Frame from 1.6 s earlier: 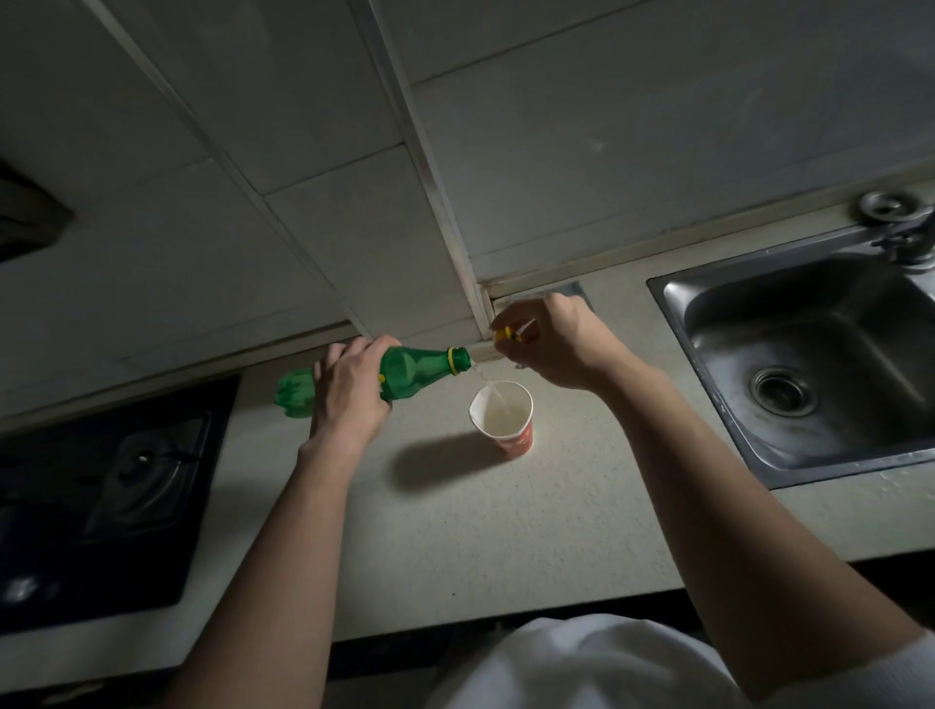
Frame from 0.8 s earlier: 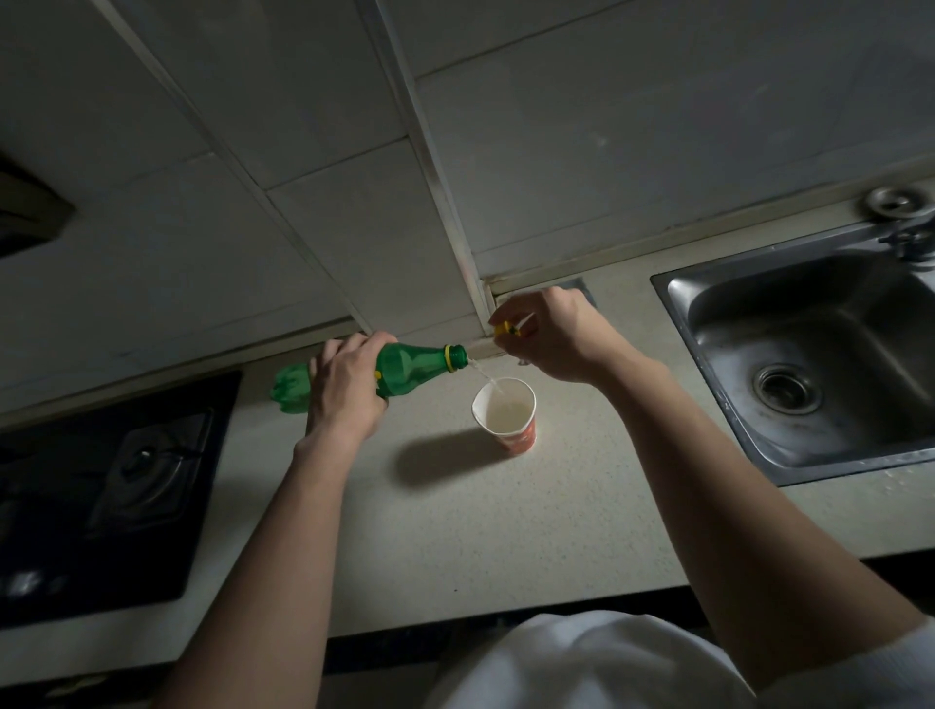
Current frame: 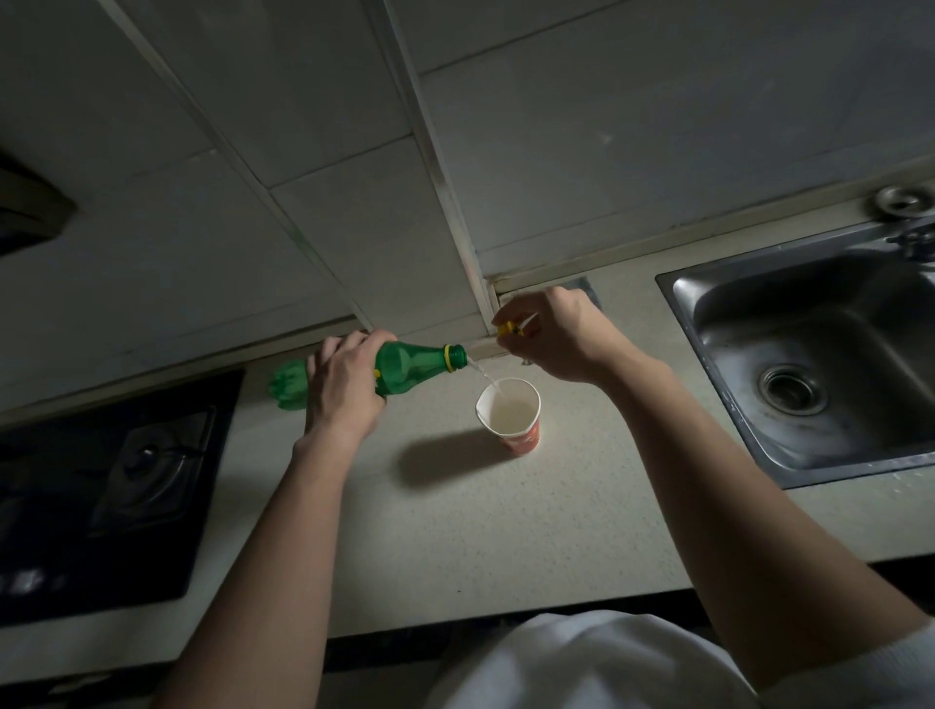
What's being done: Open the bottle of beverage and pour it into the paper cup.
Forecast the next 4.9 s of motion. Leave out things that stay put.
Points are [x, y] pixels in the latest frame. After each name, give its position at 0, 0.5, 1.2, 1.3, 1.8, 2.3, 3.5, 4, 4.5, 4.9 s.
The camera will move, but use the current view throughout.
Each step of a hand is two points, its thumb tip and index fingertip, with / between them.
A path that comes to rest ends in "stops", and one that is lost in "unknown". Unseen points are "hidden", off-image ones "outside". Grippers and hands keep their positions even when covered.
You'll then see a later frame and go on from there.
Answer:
green plastic soda bottle: [368, 371] [368, 370] [410, 386] [413, 386] [415, 399] [424, 418] [422, 424] [420, 418] stops
yellow bottle cap: [507, 327] [504, 326] [469, 317] [462, 317] [446, 319] [451, 345] stops
left hand: [375, 395]/[395, 344] [376, 395]/[392, 342] [428, 417]/[418, 367] [432, 418]/[417, 369] [437, 420]/[423, 376] [446, 447]/[444, 395] [443, 454]/[442, 397] [445, 444]/[435, 382] [438, 442]/[438, 396] [436, 441]/[440, 395]
right hand: [501, 335]/[495, 317] [498, 332]/[491, 315] [468, 325]/[459, 303] [463, 325]/[451, 301] [447, 328]/[428, 306] [452, 355]/[427, 335] [457, 363]/[435, 340] [446, 370]/[430, 325] [457, 362]/[434, 337] [451, 367]/[436, 343]

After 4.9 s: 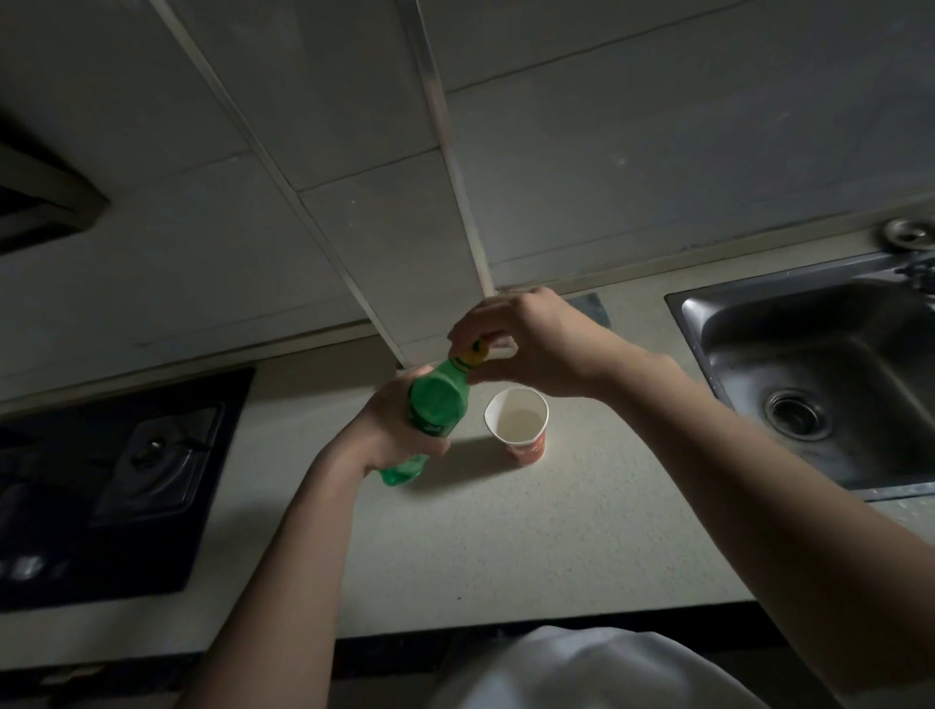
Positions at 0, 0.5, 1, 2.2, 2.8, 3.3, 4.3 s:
green plastic soda bottle: [431, 414] [433, 410] [429, 414] [419, 417] [421, 405] [425, 398] [436, 384]
yellow bottle cap: [472, 351] [474, 343] [473, 345] [473, 345] [471, 343] [473, 337] [486, 311]
left hand: [447, 443]/[453, 399] [451, 441]/[450, 391] [445, 446]/[455, 396] [434, 455]/[453, 403] [438, 442]/[444, 390] [439, 434]/[444, 381] [459, 415]/[446, 356]
right hand: [468, 370]/[454, 347] [476, 360]/[455, 332] [475, 354]/[451, 331] [476, 356]/[453, 329] [475, 349]/[460, 323] [472, 345]/[463, 320] [480, 313]/[482, 304]

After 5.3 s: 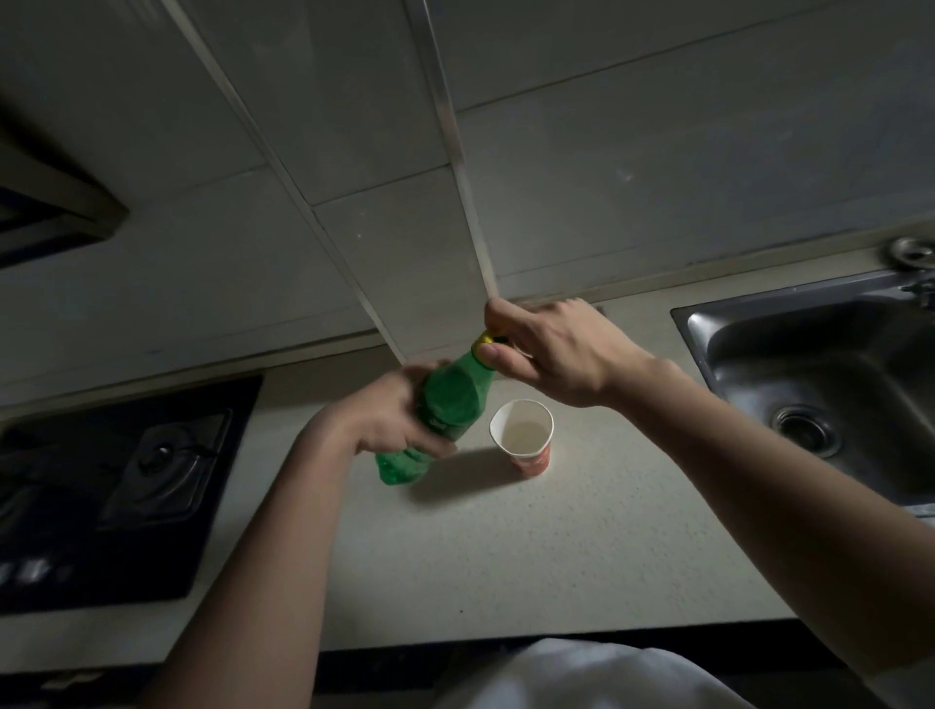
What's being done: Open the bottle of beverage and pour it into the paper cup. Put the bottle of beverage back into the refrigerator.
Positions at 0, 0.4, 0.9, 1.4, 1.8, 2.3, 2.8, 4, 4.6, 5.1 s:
green plastic soda bottle: [440, 412] [433, 386] [452, 399] [437, 402] [431, 374] [431, 417] [448, 387] [406, 404] [220, 496] outside
yellow bottle cap: [488, 345] [488, 341] [488, 335] [487, 329] [498, 304] [490, 338] [507, 330] [444, 333] [216, 386] hidden
left hand: [453, 456]/[474, 380] [450, 416]/[448, 357] [473, 434]/[477, 367] [448, 444]/[470, 376] [452, 407]/[458, 352] [430, 469]/[468, 405] [462, 427]/[482, 374] [430, 431]/[420, 374] [276, 507]/[225, 459] outside
right hand: [478, 345]/[503, 334] [479, 314]/[509, 337] [474, 308]/[522, 333] [449, 324]/[509, 332] [472, 289]/[524, 330] [441, 334]/[500, 345] [474, 307]/[514, 335] [401, 329]/[473, 342] [151, 398]/[245, 429] outside

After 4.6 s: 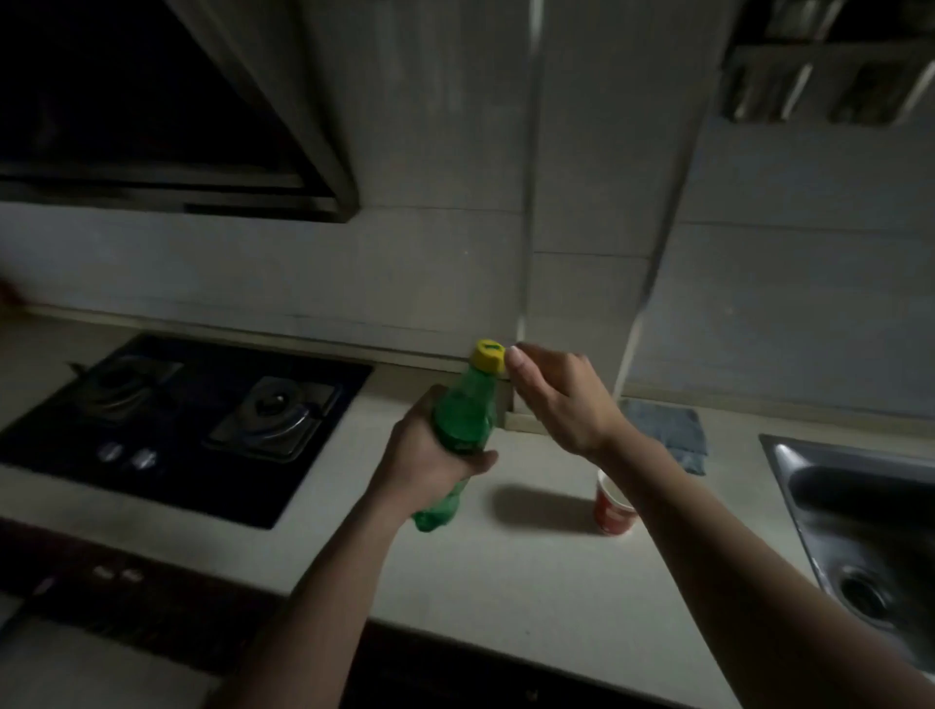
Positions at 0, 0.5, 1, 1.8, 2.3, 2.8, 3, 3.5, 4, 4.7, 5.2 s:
green plastic soda bottle: [459, 436] outside outside hidden outside outside outside hidden hidden hidden hidden
yellow bottle cap: [488, 355] outside outside hidden hidden hidden hidden hidden hidden hidden hidden
left hand: [499, 458]/[469, 410] outside outside unknown
right hand: [508, 346]/[520, 391] [83, 436]/[57, 409] outside unknown

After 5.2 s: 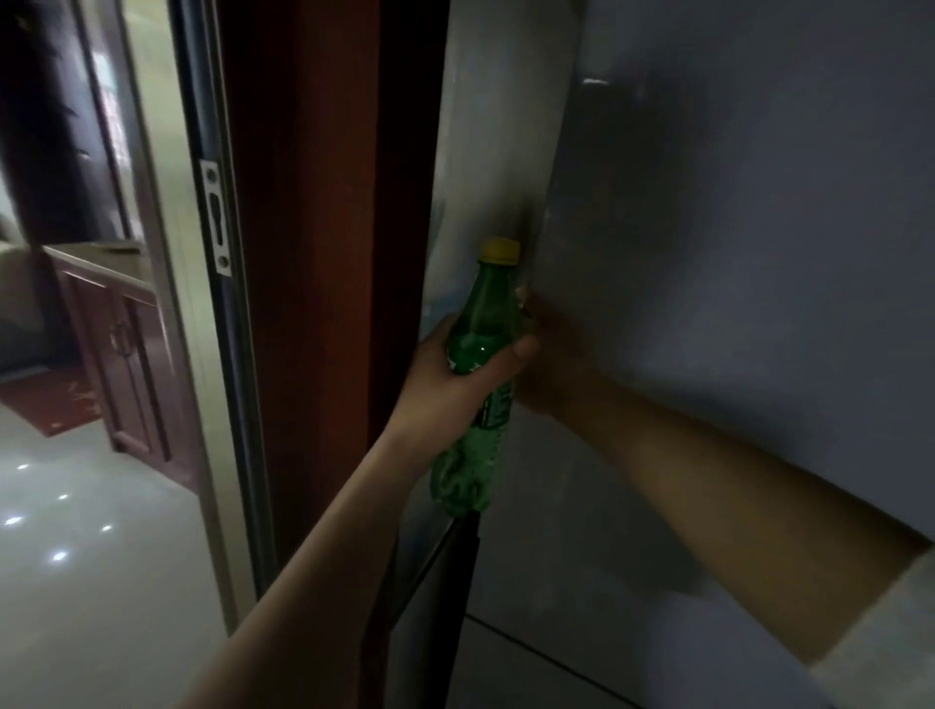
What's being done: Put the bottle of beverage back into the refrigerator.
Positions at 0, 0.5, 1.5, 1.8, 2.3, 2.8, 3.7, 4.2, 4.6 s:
green plastic soda bottle: [481, 383] [473, 686] hidden hidden hidden hidden hidden hidden hidden
yellow bottle cap: [500, 251] [516, 403] hidden hidden hidden hidden hidden hidden hidden
left hand: [529, 344]/[522, 326] [587, 642]/[530, 547] unknown

